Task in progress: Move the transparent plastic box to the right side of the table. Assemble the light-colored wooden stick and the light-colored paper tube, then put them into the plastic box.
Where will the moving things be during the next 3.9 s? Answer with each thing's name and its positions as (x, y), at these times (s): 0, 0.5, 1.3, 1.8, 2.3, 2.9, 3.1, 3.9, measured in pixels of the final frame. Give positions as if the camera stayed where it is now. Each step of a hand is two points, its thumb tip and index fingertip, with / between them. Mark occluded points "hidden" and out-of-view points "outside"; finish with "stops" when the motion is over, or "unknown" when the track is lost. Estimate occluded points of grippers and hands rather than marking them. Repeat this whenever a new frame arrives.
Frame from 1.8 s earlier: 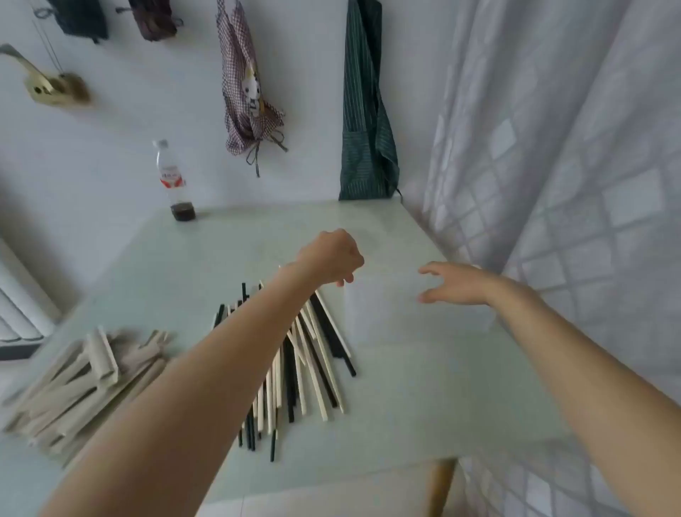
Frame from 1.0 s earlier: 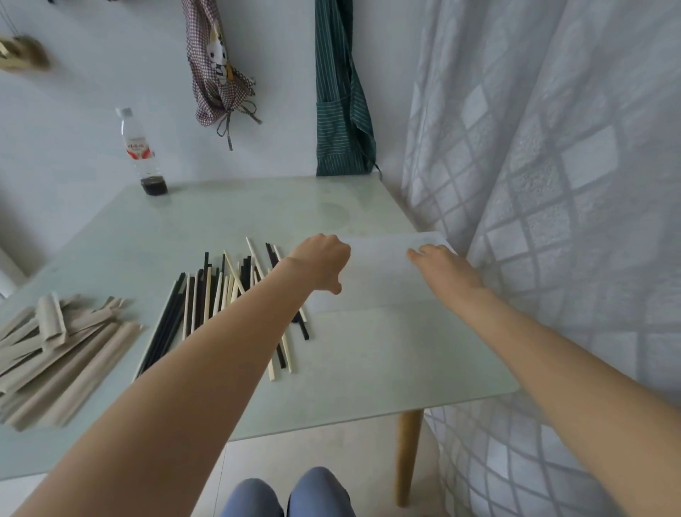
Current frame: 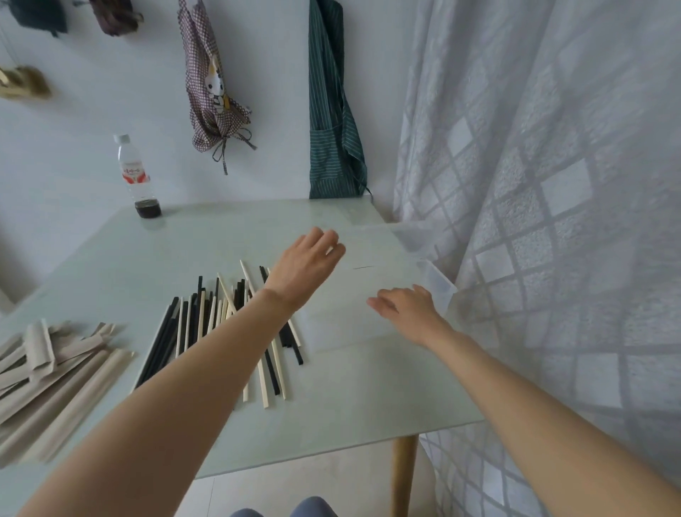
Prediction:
transparent plastic box: (370, 296) (371, 300) (386, 281) stops
tan paper sleeve: hidden hidden hidden (65, 407) (50, 393) (48, 358) (41, 365) (24, 374)
light wooden chopstick: (180, 328) (180, 328) (180, 328) (167, 367) (173, 358) (180, 292) (176, 282) (172, 270)
left hand: (314, 266)/(334, 244) (358, 316)/(335, 264) (77, 356)/(96, 354) (90, 362)/(77, 365) (73, 349)/(69, 368) (68, 317)/(83, 329) (52, 326)/(75, 338) (75, 339)/(71, 333)
right hand: (370, 296)/(388, 317) (373, 294)/(376, 302) (173, 342)/(175, 339) (156, 356)/(159, 357) (169, 357)/(166, 364) (160, 303)/(152, 316) (148, 299)/(139, 312) (152, 278)/(146, 287)

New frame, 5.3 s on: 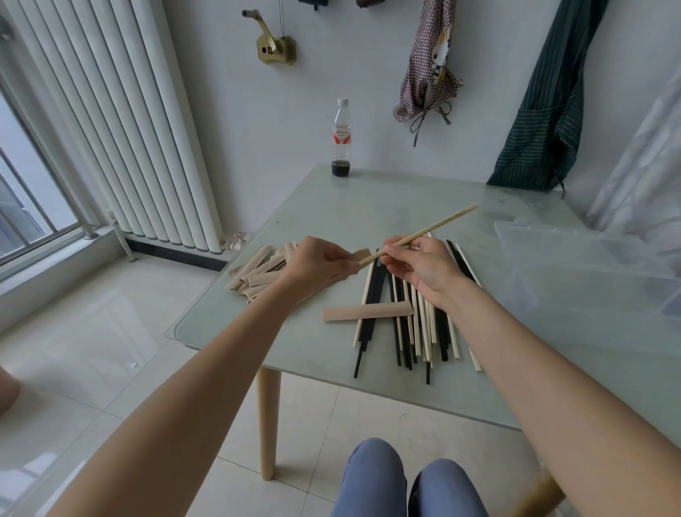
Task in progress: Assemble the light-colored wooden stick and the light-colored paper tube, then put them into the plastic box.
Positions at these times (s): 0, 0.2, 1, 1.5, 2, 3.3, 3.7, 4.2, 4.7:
tan paper sleeve: (319, 273) (324, 272) (320, 275) (304, 285) (308, 295) (303, 282) (307, 282) (313, 277) (323, 276)
light wooden chopstick: (410, 238) (408, 242) (360, 259) (325, 268) (327, 270) (341, 266) (344, 269) (350, 263) (358, 264)
light wooden chopstick: (363, 301) (363, 301) (363, 301) (363, 301) (368, 299) (409, 237) (404, 239) (399, 243) (394, 244)
left hand: (358, 263)/(356, 265) (362, 263)/(360, 265) (354, 261)/(354, 266) (328, 269)/(331, 272) (327, 270)/(331, 279) (342, 262)/(336, 273) (336, 276)/(337, 273) (349, 270)/(348, 269) (364, 263)/(358, 269)
right hand: (386, 248)/(385, 242) (393, 241)/(398, 238) (370, 249)/(372, 254) (367, 261)/(371, 283) (372, 279)/(370, 281) (409, 227)/(409, 234) (404, 230)/(404, 237) (393, 237)/(398, 239) (390, 245)/(393, 240)

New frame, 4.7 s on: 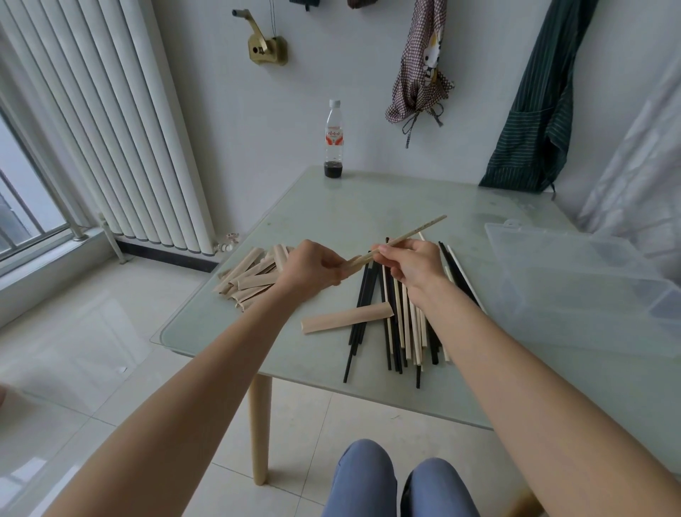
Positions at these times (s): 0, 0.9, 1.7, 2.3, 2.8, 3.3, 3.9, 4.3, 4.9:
tan paper sleeve: (313, 279) (322, 282) (440, 274) (549, 277) (543, 302) (571, 315) stops
tan paper sleeve: (347, 317) (347, 317) (347, 317) (347, 317) (347, 317) (347, 317) (343, 312) (316, 273) (319, 293)
light wooden chopstick: (347, 268) (364, 274) (489, 273) (579, 277) (571, 300) (607, 308) hidden hidden hidden
light wooden chopstick: (383, 247) (386, 263) (496, 269) (581, 275) (574, 297) (613, 307) hidden hidden hidden
light wooden chopstick: hidden hidden hidden hidden hidden hidden (388, 309) (382, 303) (392, 253)
left hand: (354, 266)/(348, 272) (366, 274)/(366, 272) (494, 270)/(473, 260) (560, 279)/(565, 276) (566, 298)/(565, 284) (440, 246)/(445, 247) (380, 303)/(342, 312) (327, 264)/(325, 266) (338, 272)/(339, 280)
right hand: (380, 248)/(382, 242) (422, 241)/(444, 237) (521, 269)/(501, 250) (629, 296)/(612, 291) (614, 310)/(602, 300) (504, 259)/(492, 258) (381, 301)/(391, 296) (378, 299)/(382, 294) (384, 250)/(377, 266)

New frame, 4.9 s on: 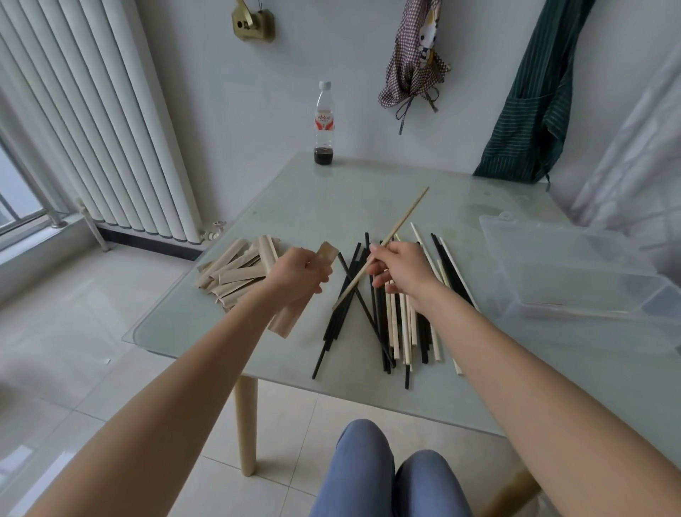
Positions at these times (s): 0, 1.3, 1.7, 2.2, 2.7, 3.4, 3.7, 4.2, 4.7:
tan paper sleeve: (304, 289) (307, 299) (310, 299) (310, 304) (309, 300) (313, 297) (314, 297) (316, 298) (319, 304)
light wooden chopstick: (382, 247) (414, 235) (414, 231) (419, 234) (416, 234) (420, 234) (422, 229) (420, 234) (424, 227)
left hand: (325, 266)/(326, 274) (338, 279)/(340, 292) (336, 279)/(340, 286) (345, 277)/(344, 279) (344, 279)/(345, 285) (345, 271)/(347, 270) (346, 270)/(344, 265) (347, 273)/(346, 267) (356, 273)/(355, 267)
right hand: (374, 244)/(367, 260) (407, 232)/(393, 244) (407, 228)/(393, 241) (412, 231)/(398, 241) (408, 231)/(394, 242) (412, 230)/(398, 240) (414, 227)/(399, 237) (413, 229)/(400, 238) (418, 224)/(404, 234)

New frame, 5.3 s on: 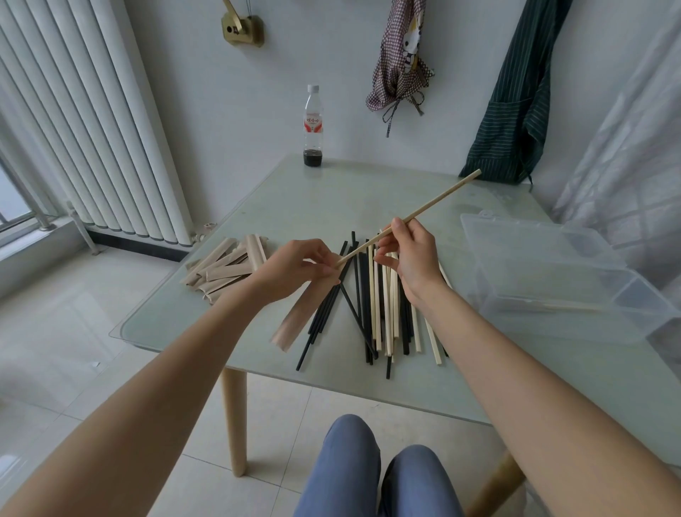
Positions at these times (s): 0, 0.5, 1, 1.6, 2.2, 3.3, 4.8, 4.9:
tan paper sleeve: (308, 305) (304, 311) (308, 308) (305, 297) (305, 286) (286, 265) stops
light wooden chopstick: (406, 220) (395, 220) (383, 236) (353, 259) (340, 259) (314, 253) (317, 260) (317, 260)
light wooden chopstick: hidden hidden hidden hidden hidden (370, 282) (397, 257) (395, 256)
left hand: (330, 270)/(334, 266) (332, 279)/(337, 275) (339, 276)/(335, 259) (337, 265)/(331, 254) (338, 249)/(330, 242) (314, 259)/(310, 257) stops
right hand: (396, 219)/(383, 231) (385, 221)/(375, 236) (377, 233)/(370, 248) (359, 245)/(358, 250) (359, 239)/(356, 245) (368, 284)/(369, 291) (379, 249)/(373, 253) (375, 249)/(369, 255)

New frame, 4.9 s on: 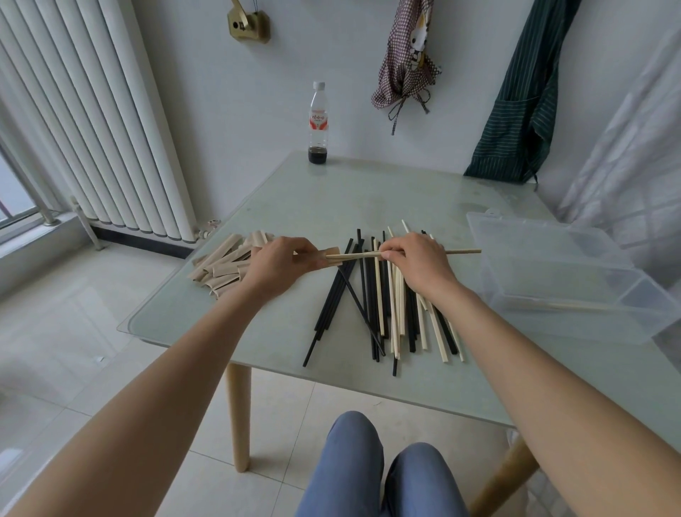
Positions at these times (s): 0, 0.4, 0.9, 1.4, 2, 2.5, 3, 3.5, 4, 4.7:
tan paper sleeve: (291, 262) (297, 261) (307, 257) (342, 255) (492, 250) (542, 281) (547, 300) stops
tan paper sleeve: hidden hidden hidden hidden hidden hidden (266, 264) (266, 264) (282, 266) (322, 251)
light wooden chopstick: (325, 257) (325, 257) (328, 255) (350, 252) (503, 249) (553, 282) (552, 296) hidden hidden hidden
light wooden chopstick: (402, 254) (396, 251) (382, 254) (360, 254) (506, 253) (555, 286) (556, 299) hidden hidden hidden
light wooden chopstick: hidden hidden hidden hidden hidden hidden (385, 278) (385, 278) (368, 284) (383, 235)
left hand: (326, 254)/(317, 254) (333, 256)/(324, 255) (341, 255)/(335, 252) (374, 255)/(367, 249) (527, 250)/(510, 237) (582, 285)/(564, 280) (496, 237)/(511, 235) (310, 268)/(307, 248) (284, 262)/(284, 257) (315, 253)/(318, 250)
right hand: (382, 247)/(376, 252) (375, 245)/(376, 243) (378, 247)/(378, 250) (388, 249)/(387, 250) (537, 250)/(531, 252) (589, 287)/(577, 290) (541, 248)/(525, 252) (379, 277)/(388, 287) (366, 277)/(373, 283) (369, 243)/(364, 247)

